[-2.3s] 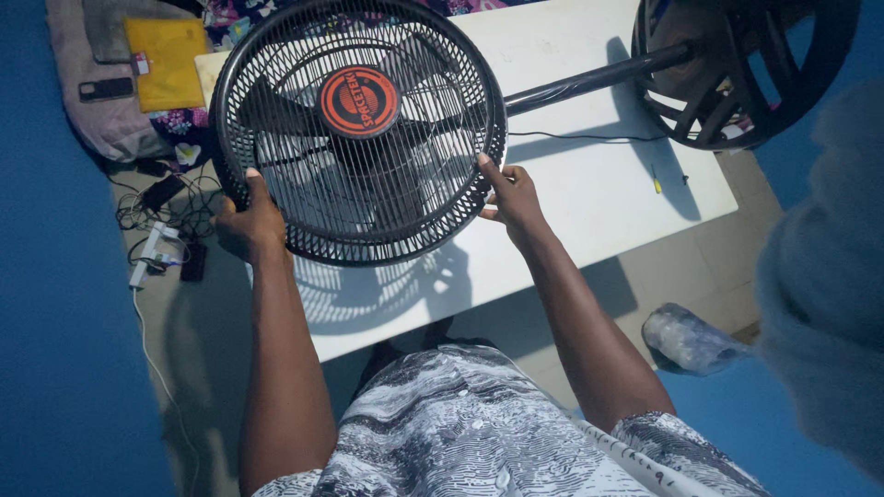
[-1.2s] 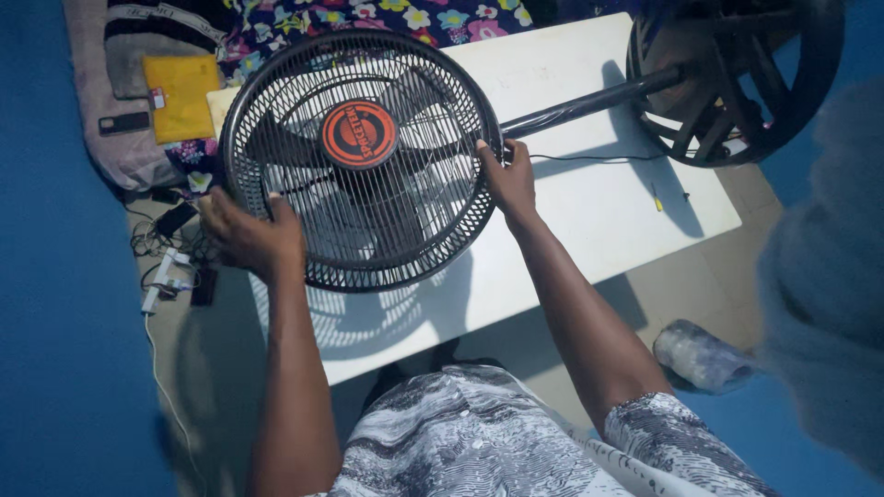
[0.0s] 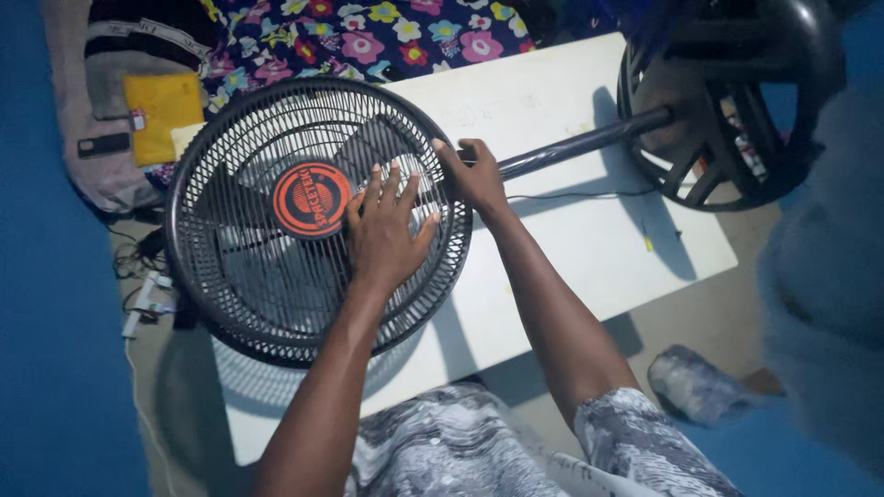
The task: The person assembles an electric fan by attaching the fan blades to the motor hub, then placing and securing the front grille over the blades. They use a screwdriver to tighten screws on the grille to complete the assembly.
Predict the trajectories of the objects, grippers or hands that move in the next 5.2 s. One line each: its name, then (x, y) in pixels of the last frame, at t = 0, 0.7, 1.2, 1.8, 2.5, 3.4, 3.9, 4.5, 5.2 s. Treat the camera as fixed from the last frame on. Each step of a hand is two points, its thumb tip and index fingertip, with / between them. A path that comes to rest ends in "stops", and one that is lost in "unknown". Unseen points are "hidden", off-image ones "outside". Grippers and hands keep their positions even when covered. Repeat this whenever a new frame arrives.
black front fan grille with orange logo: (316, 215) (307, 223) (310, 222) (312, 222) (312, 226) (309, 230) (306, 230) (297, 228) (316, 200)
left hand: (436, 217)/(413, 173) (411, 172)/(382, 129) (412, 171)/(385, 130) (414, 173)/(385, 136) (427, 181)/(398, 136) (424, 185)/(400, 144) (416, 178)/(393, 140) (408, 174)/(396, 142) (454, 206)/(414, 150)
right hand: (438, 147)/(461, 146) (422, 134)/(418, 154) (407, 124)/(402, 136) (401, 117)/(413, 119) (443, 135)/(440, 150) (442, 145)/(441, 162) (428, 189)/(455, 183) (447, 178)/(438, 180) (452, 177)/(434, 174)

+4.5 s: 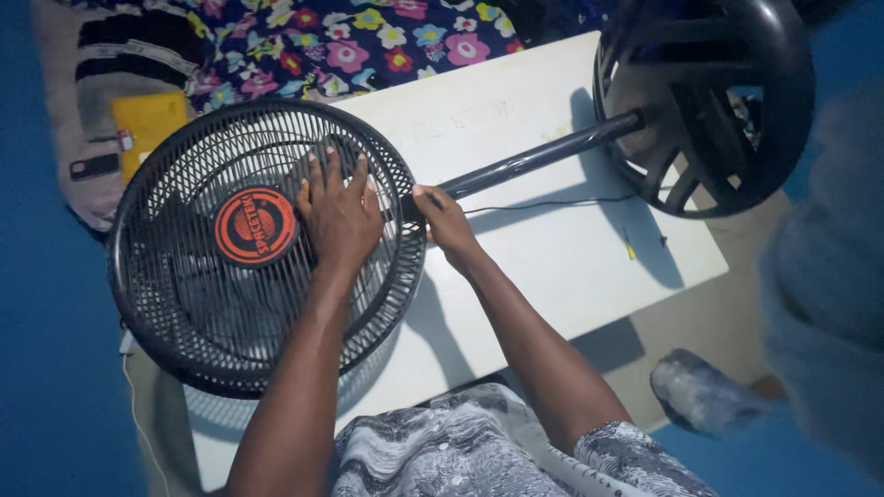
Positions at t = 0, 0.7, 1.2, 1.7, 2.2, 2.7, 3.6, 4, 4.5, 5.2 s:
black front fan grille with orange logo: (264, 243) (280, 215) (291, 205) (288, 208) (280, 219) (308, 224) (367, 206) (372, 195) (371, 203) (371, 204)
black pedestal fan: (442, 192) (461, 184) (459, 184) (457, 183) (456, 191) (463, 201) (492, 179) (488, 170) stops
left hand: (373, 187)/(360, 156) (421, 217)/(377, 163) (418, 227)/(372, 160) (415, 224)/(371, 161) (405, 217)/(359, 182) (318, 263)/(269, 239) (261, 244)/(261, 274) (272, 243)/(263, 257) (279, 245)/(267, 262) (273, 224)/(249, 235)
right hand: (415, 190)/(409, 192) (423, 188)/(404, 186) (421, 191)/(402, 185) (419, 194)/(401, 190) (404, 180)/(405, 172) (353, 224)/(354, 181) (343, 251)/(337, 211) (338, 237)/(341, 198) (338, 242)/(344, 206) (340, 241)/(343, 205)

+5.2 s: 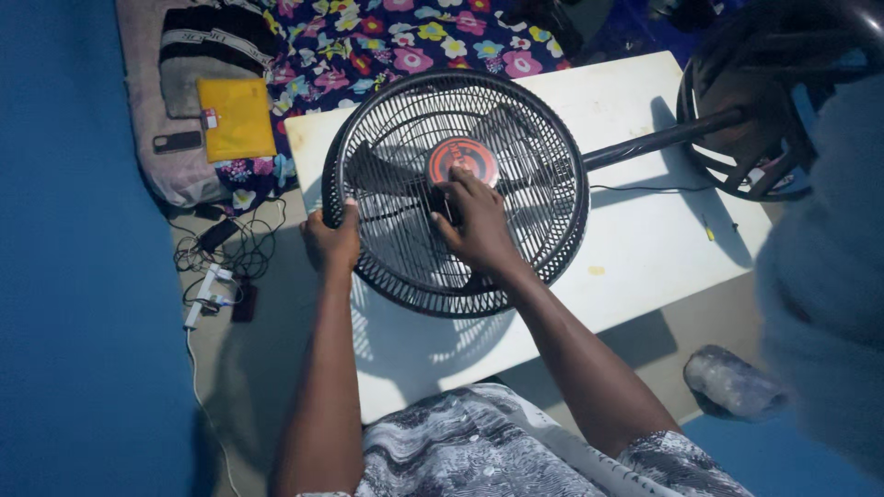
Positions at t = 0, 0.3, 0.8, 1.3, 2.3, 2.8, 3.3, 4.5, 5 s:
black front fan grille with orange logo: (459, 186) (457, 190) (462, 184) (476, 166) (487, 159) (488, 167) stops
black pedestal fan: (580, 163) (581, 167) (575, 162) (573, 142) (553, 121) (546, 124) stops
left hand: (356, 200)/(328, 210) (347, 203)/(326, 213) (353, 193)/(326, 208) (368, 164)/(347, 171) (398, 102)/(381, 119) (417, 102)/(396, 121) (415, 97)/(394, 121) (416, 101)/(394, 115) (419, 100)/(399, 115)
right hand: (437, 218)/(443, 183) (434, 224)/(439, 188) (440, 214)/(447, 184) (440, 213)/(465, 172) (463, 173)/(487, 154) (456, 177)/(484, 157) stops

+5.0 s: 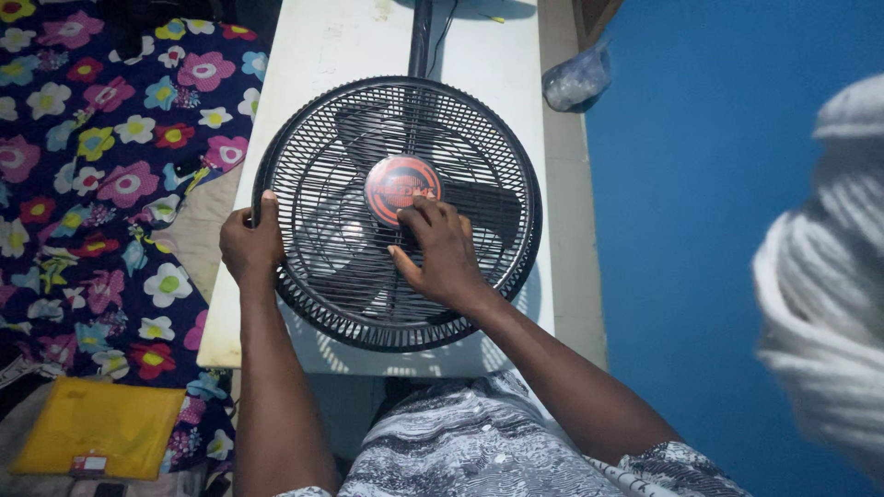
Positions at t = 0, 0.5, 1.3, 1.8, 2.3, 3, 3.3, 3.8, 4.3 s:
black front fan grille with orange logo: (401, 207) (397, 207) (391, 198) stops
black pedestal fan: (413, 124) (409, 124) (395, 100) (392, 101) (386, 100) (390, 104) stops
left hand: (273, 193)/(263, 217) (279, 153)/(259, 176) (314, 85)/(292, 100) (315, 88)/(295, 102) (296, 102)/(271, 120) (272, 133)/(252, 161) (273, 131)/(253, 160) (276, 138)/(263, 171) (273, 154)/(263, 192)
right hand: (395, 255)/(403, 213) (392, 253)/(399, 213) (357, 252)/(390, 194) (359, 252)/(391, 196) (353, 254)/(386, 193) stops

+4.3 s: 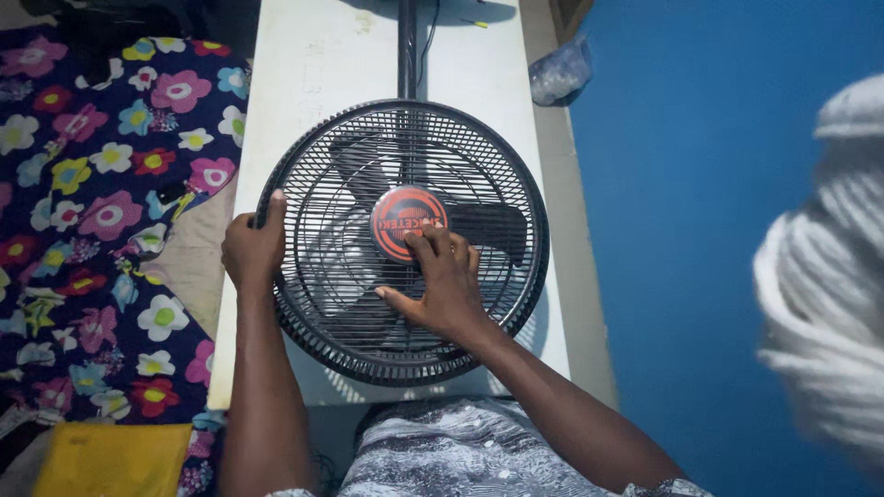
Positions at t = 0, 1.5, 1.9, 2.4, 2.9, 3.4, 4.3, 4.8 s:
black front fan grille with orange logo: (407, 236) (396, 231) (395, 237) (417, 249) (391, 292) (380, 360) (372, 425) (378, 444)
black pedestal fan: (407, 144) (417, 154) (420, 156) (473, 161) (459, 183) (465, 222) (466, 253) (463, 258)
left hand: (282, 195)/(269, 232) (302, 297)/(297, 298) (301, 302)/(286, 320) (394, 301)/(337, 298) (416, 308)/(361, 293) (402, 376)/(342, 369) (407, 361)/(348, 366) (412, 363)/(354, 385)
right hand: (382, 296)/(408, 234) (402, 300)/(414, 247) (409, 309)/(413, 256) (435, 322)/(425, 263) (440, 317)/(423, 281) (422, 320)/(411, 271) (429, 315)/(423, 249) (404, 297)/(391, 268)

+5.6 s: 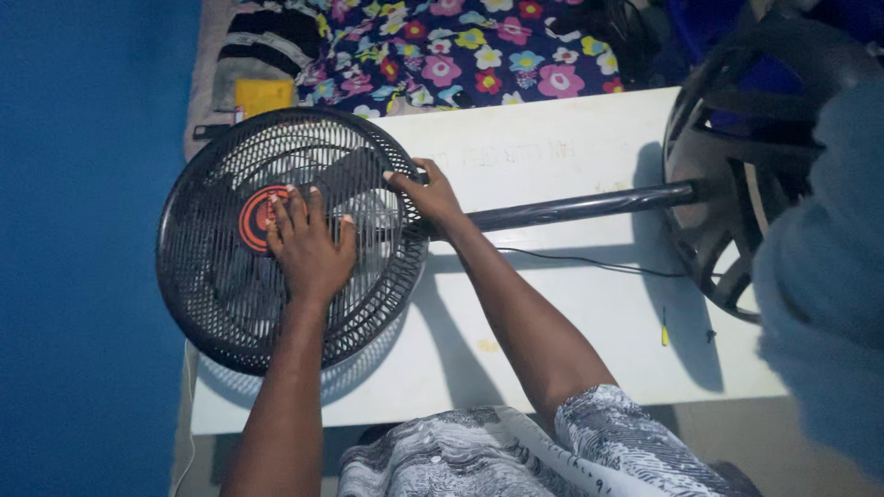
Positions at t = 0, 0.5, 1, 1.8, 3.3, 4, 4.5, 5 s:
black front fan grille with orange logo: (287, 235) (289, 232) (281, 230) (283, 229) (255, 233) (285, 211) (279, 205) (294, 200)
black pedestal fan: (464, 224) (462, 223) (455, 221) (454, 220) (413, 219) (427, 201) (418, 194) (428, 194)
left hand: (347, 222)/(311, 190) (346, 221)/(311, 189) (343, 218)/(303, 187) (343, 219)/(303, 187) (330, 224)/(292, 192) (257, 282)/(198, 261) (241, 295)/(244, 293) (260, 291)/(267, 291)
right hand: (390, 179)/(408, 167) (379, 152)/(388, 140) (369, 143)/(373, 135) (374, 139)/(378, 151) (363, 269)/(381, 266) (379, 255)/(400, 261) stops

